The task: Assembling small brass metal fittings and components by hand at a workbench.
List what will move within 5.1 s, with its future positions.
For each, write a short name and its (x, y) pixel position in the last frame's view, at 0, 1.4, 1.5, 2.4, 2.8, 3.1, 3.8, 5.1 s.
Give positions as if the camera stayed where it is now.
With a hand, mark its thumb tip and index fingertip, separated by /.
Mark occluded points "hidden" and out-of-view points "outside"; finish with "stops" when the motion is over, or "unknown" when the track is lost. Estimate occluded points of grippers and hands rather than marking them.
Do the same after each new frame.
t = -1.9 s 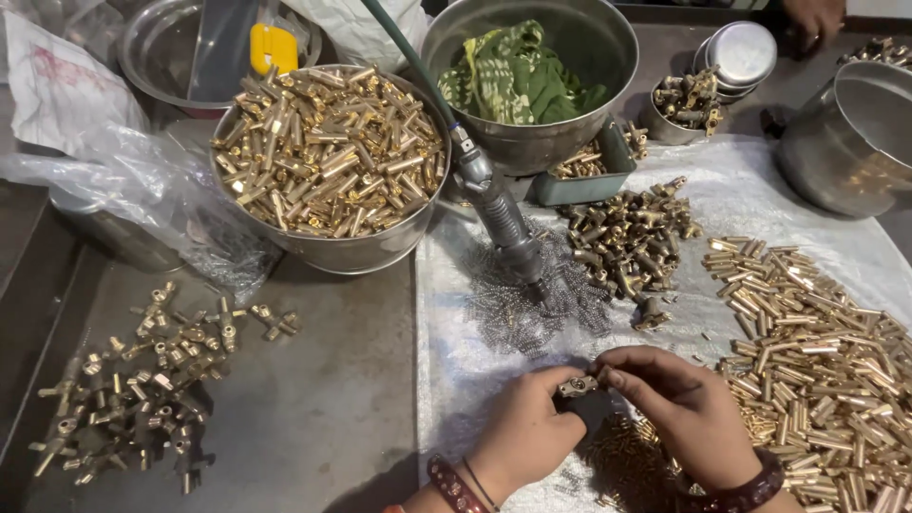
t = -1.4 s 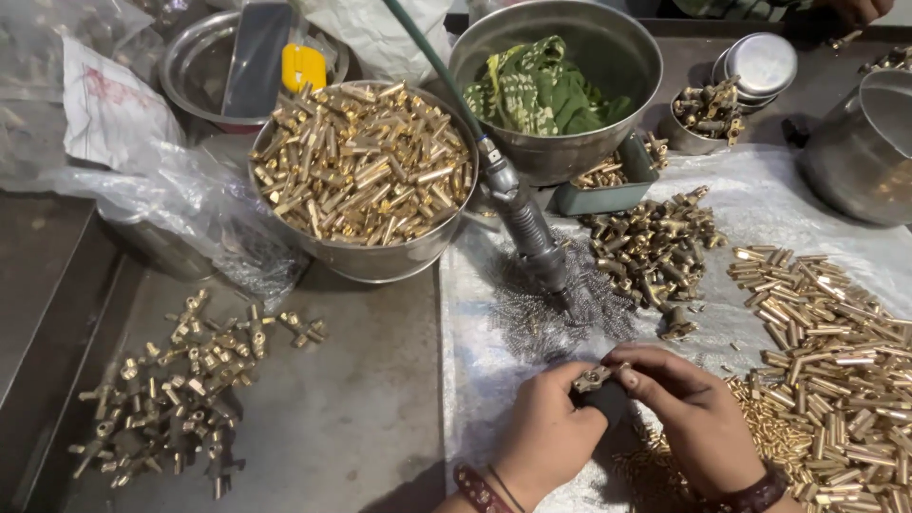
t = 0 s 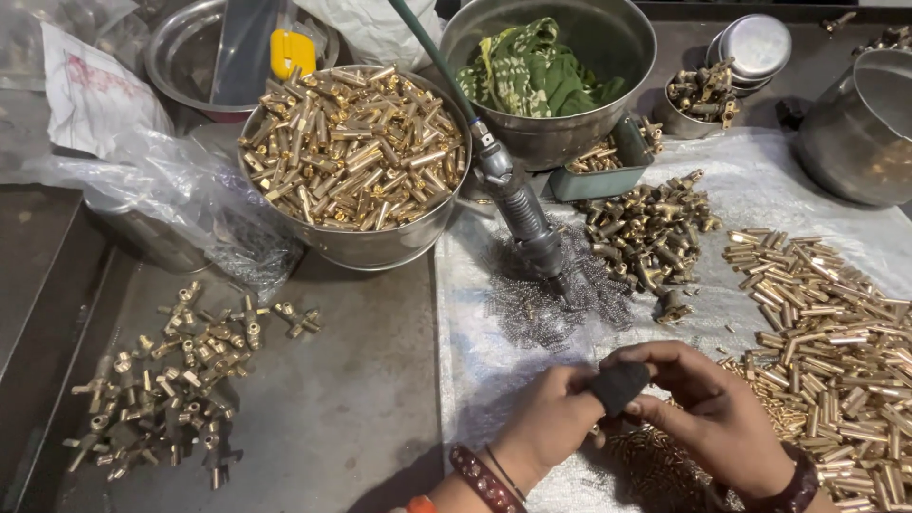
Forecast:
brass valve body: (598, 413) (604, 398) (600, 399) (566, 409) (579, 402) (606, 414) (585, 510) hidden
brass valve body: (671, 308) (671, 308) (671, 308) (671, 308) (671, 308) (671, 308) (671, 308) (560, 430)
left hand: (621, 395)/(623, 407) (604, 376)/(608, 396) (586, 382)/(593, 383) (575, 358)/(587, 392) (575, 349)/(599, 395) (593, 369)/(620, 395) (632, 459)/(642, 491) (563, 461)/(574, 446)
right hand: (638, 405)/(628, 364) (656, 358)/(657, 340) (657, 353)/(660, 336) (647, 405)/(653, 384) (652, 414)/(648, 393) (641, 415)/(639, 395) (639, 450)/(629, 424) (601, 375)/(612, 366)

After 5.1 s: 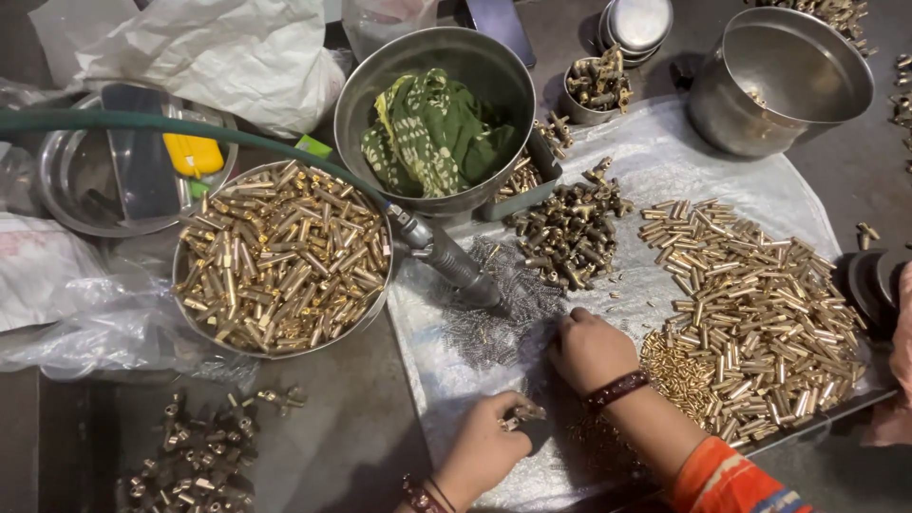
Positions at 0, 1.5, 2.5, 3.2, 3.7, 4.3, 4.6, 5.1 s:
brass valve body: (524, 415) (539, 418) (524, 452) (519, 415) (512, 417) (507, 401) (526, 418) (537, 441)
left hand: (532, 434)/(540, 417) (537, 445)/(549, 418) (550, 469)/(559, 448) (510, 396)/(536, 409) (504, 397)/(527, 416) (508, 358)/(526, 408) (521, 380)/(538, 412) (528, 414)/(539, 425)
right hand: (555, 344)/(564, 332) (612, 389)/(604, 384) (552, 448)/(544, 425) (615, 357)/(616, 347) (634, 353)/(631, 341) (587, 390)/(584, 374) (551, 435)/(553, 414) (557, 462)/(558, 441)

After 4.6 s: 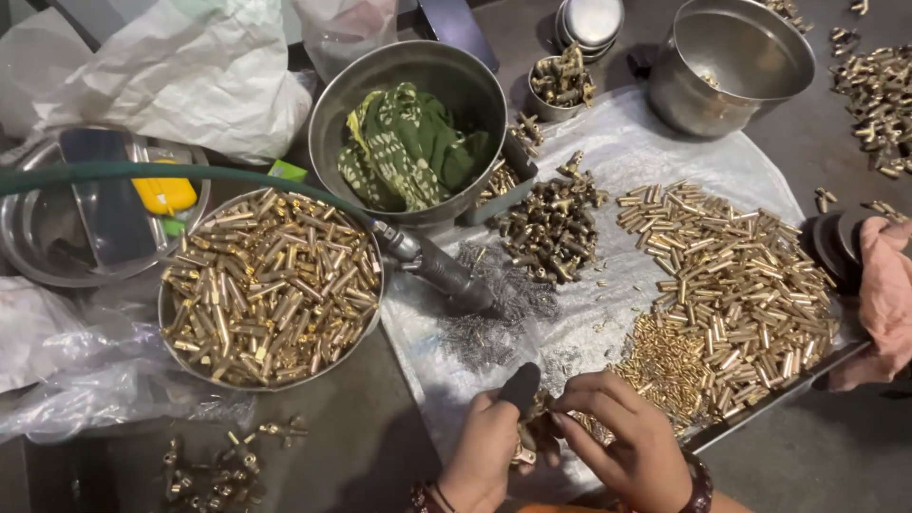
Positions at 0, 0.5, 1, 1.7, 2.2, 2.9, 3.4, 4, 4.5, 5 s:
brass valve body: (536, 413) (548, 432) (553, 443) (544, 458) hidden hidden hidden hidden hidden hidden
brass valve body: hidden hidden hidden hidden hidden hidden hidden (559, 330) (584, 345) (590, 352)
left hand: (525, 376)/(545, 405) (536, 409)/(548, 418) (546, 406)/(560, 437) (537, 438)/(553, 442) (344, 477)/(320, 444) outside (491, 399)/(507, 343) (581, 356)/(567, 319) (594, 363)/(598, 341) (601, 369)/(604, 353)
right hand: (563, 426)/(562, 406) (572, 451)/(571, 431) (579, 465)/(571, 444) (561, 460)/(563, 445) outside (858, 386)/(845, 373) (645, 276)/(635, 259) (592, 314)/(584, 285) (596, 317)/(597, 305) (614, 341)/(607, 327)

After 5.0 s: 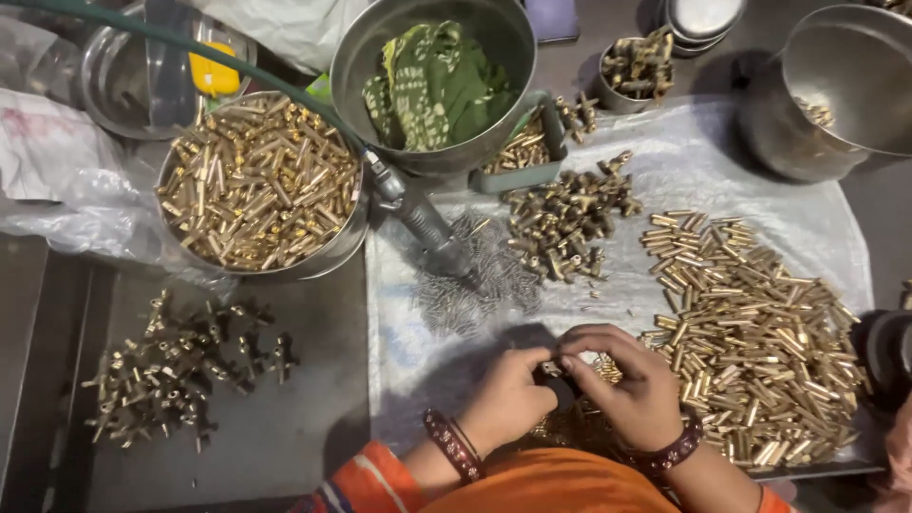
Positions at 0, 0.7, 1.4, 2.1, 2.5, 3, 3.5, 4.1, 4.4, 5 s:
brass valve body: (550, 369) (544, 375) (559, 387) (560, 389) (531, 409) (531, 377) (520, 378) (531, 398) hidden hidden
brass valve body: hidden hidden hidden hidden hidden hidden hidden (611, 270) (577, 341) (543, 395)
left hand: (554, 390)/(564, 375) (548, 399)/(570, 377) (558, 413)/(581, 395) (562, 415)/(573, 397) (551, 383)/(564, 395) (518, 360)/(535, 357) (515, 333)/(519, 362) (543, 355)/(548, 386) (540, 382)/(545, 353) (542, 420)/(556, 401)
right hand: (569, 365)/(568, 348) (643, 334)/(644, 318) (590, 364)/(588, 356) (585, 370)/(581, 361) (587, 339)/(578, 316) (601, 296)/(606, 286) (534, 383)/(533, 367) (606, 280)/(610, 255) (594, 351)/(591, 320) (569, 384)/(562, 365)

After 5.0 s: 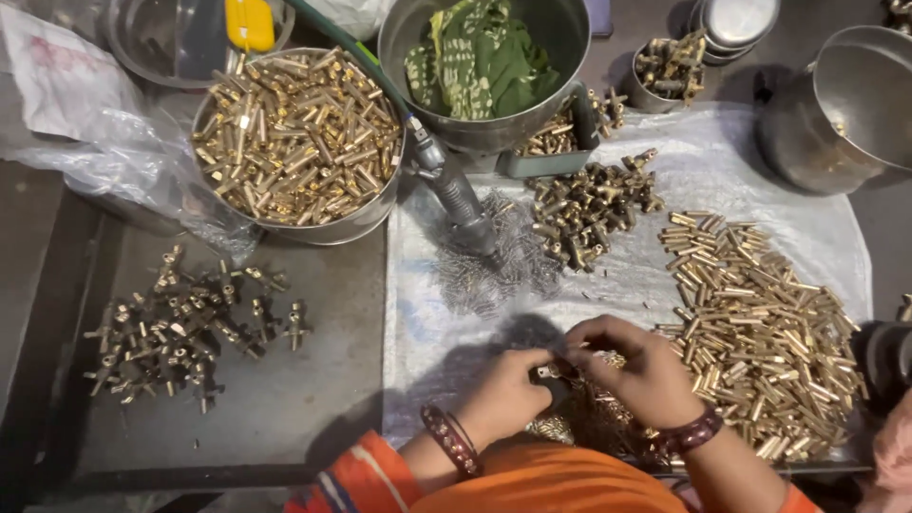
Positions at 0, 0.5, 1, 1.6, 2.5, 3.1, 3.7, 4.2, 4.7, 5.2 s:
brass valve body: (550, 370) (545, 356) (548, 383) (552, 383) (521, 385) (525, 396) (538, 400) hidden hidden hidden
brass valve body: hidden hidden hidden hidden hidden hidden (614, 240) (526, 343) (527, 363) (536, 364)
left hand: (546, 395)/(561, 378) (549, 386)/(569, 370) (541, 406)/(547, 383) (545, 421)/(560, 405) (525, 348)/(537, 390) (521, 359)/(537, 371) (536, 376)/(547, 386) (528, 370)/(539, 350) (530, 384)/(542, 365) (538, 390)/(549, 373)
right hand: (578, 360)/(572, 341) (604, 376)/(609, 350) (587, 391)/(580, 371) (578, 392)/(580, 344) (585, 341)/(589, 323) (546, 392)/(547, 381) (603, 239)/(620, 230) (589, 362)/(576, 333) (609, 368)/(589, 340) (606, 359)/(598, 340)

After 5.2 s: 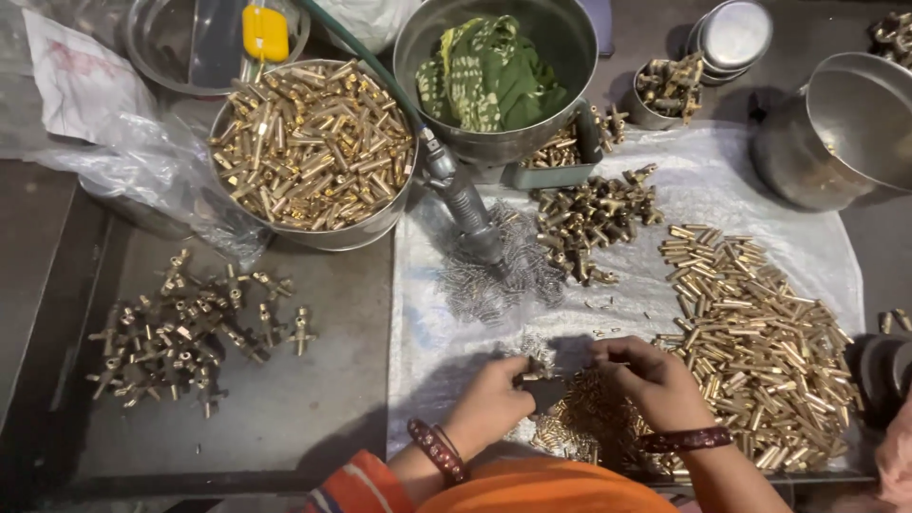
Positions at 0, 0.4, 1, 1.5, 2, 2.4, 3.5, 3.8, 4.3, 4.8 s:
brass valve body: (536, 372) (542, 398) (541, 393) (531, 397) (541, 409) (534, 420) (513, 400) (509, 405) (481, 392) hidden
left hand: (538, 397)/(549, 382) (540, 421)/(554, 399) (545, 422)/(560, 399) (544, 419)/(540, 409) (537, 429)/(537, 414) (543, 406)/(556, 402) (509, 361)/(519, 369) (507, 374)/(516, 379) (480, 368)/(492, 369) (381, 341)/(378, 307)
right hand: (604, 368)/(596, 350) (582, 391)/(573, 375) (643, 350)/(645, 324) (629, 334)/(621, 322) (565, 391)/(549, 388) (569, 397)/(560, 385) (535, 400)/(536, 387) (529, 405)/(533, 395) (515, 420)/(518, 405) (615, 285)/(614, 256)

